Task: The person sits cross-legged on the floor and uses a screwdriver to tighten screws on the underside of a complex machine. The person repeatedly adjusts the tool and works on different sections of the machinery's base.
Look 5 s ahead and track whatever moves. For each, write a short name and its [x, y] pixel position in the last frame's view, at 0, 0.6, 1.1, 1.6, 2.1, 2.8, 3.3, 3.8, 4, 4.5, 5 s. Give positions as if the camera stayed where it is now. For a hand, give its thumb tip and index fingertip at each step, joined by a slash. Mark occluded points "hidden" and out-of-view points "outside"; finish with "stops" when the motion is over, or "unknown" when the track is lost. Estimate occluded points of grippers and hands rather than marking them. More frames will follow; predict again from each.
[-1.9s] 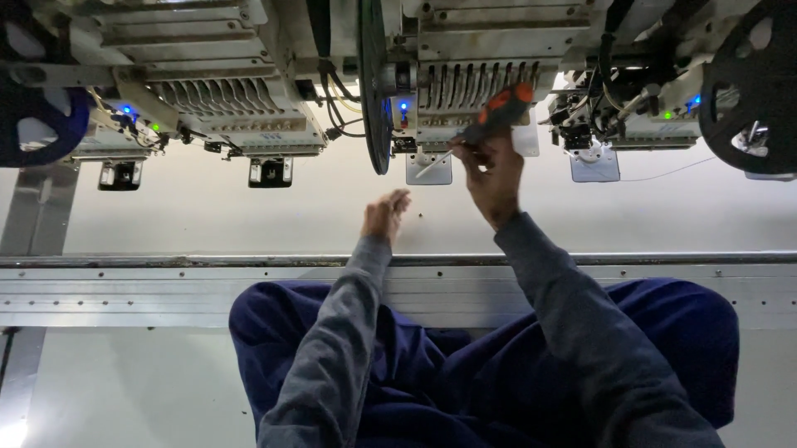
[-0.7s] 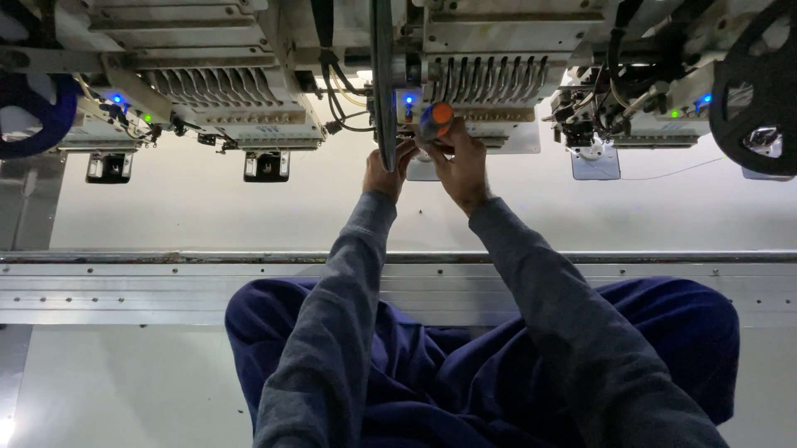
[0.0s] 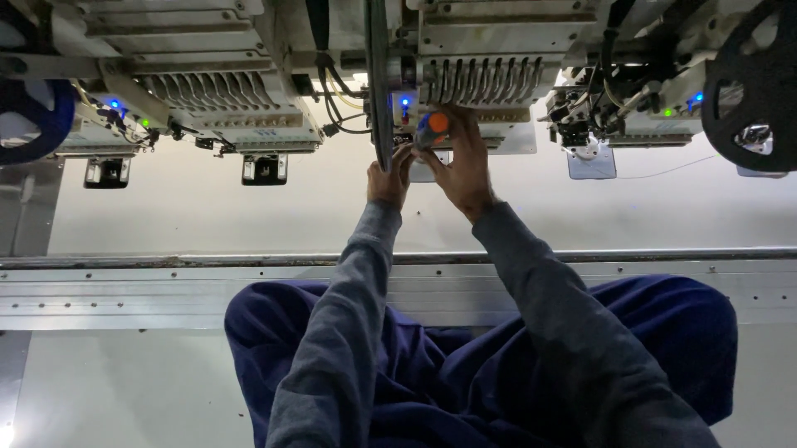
screwdriver with orange and black handle: [432, 129] [427, 118] [431, 112] [428, 107] [432, 111] [435, 118] [433, 119] [439, 111] [443, 114] [435, 116] [434, 112]
right hand: [409, 148]/[434, 102] [415, 126]/[422, 90] [418, 116]/[429, 87] [422, 115]/[428, 86] [423, 118]/[429, 90] [417, 126]/[421, 102] [413, 121]/[428, 92] [426, 117]/[429, 86] [435, 123]/[431, 89] [434, 120]/[428, 88] [451, 130]/[452, 86]

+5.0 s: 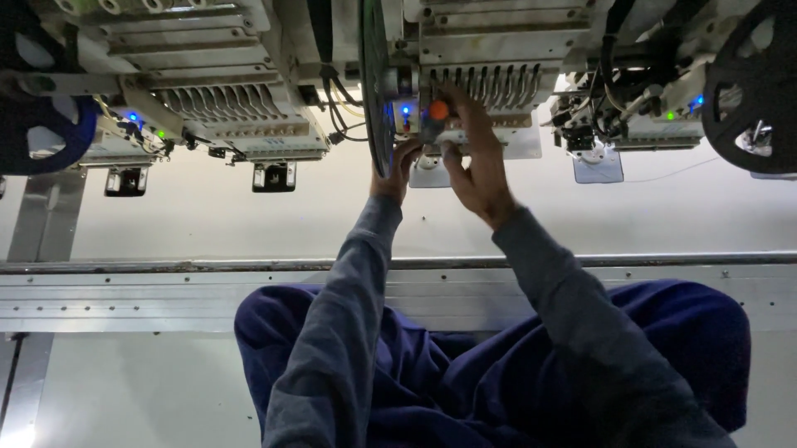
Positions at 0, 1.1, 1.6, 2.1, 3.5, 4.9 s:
screwdriver with orange and black handle: [433, 121] [426, 131] [433, 135] [436, 131] [436, 134] [468, 135]
left hand: [423, 154]/[422, 144] [424, 157]/[422, 149] [428, 157]/[422, 147] [426, 155]/[418, 144] [431, 156]/[422, 149] [419, 214]/[422, 205]
right hand: [451, 137]/[449, 95] [413, 152]/[425, 146] [413, 149]/[430, 135] [413, 152]/[422, 144] [415, 152]/[425, 144] [451, 165]/[449, 162]

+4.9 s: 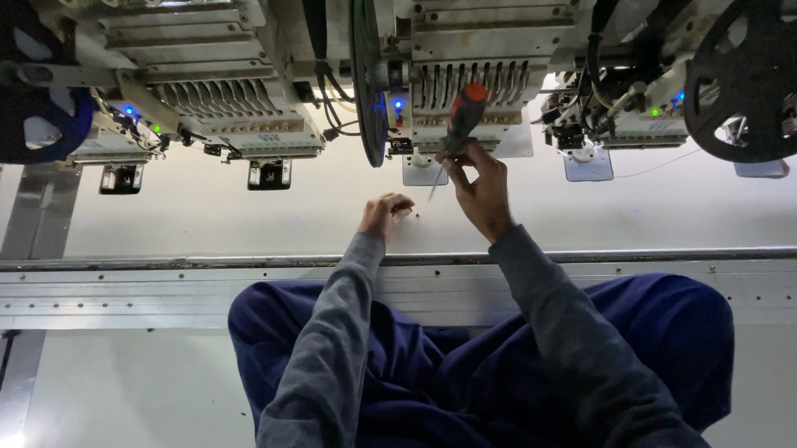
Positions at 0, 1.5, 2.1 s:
screwdriver with orange and black handle: [458, 128] [517, 179] [517, 179]
right hand: [443, 159]/[440, 156] [442, 211]/[430, 193] [421, 211]/[424, 187]

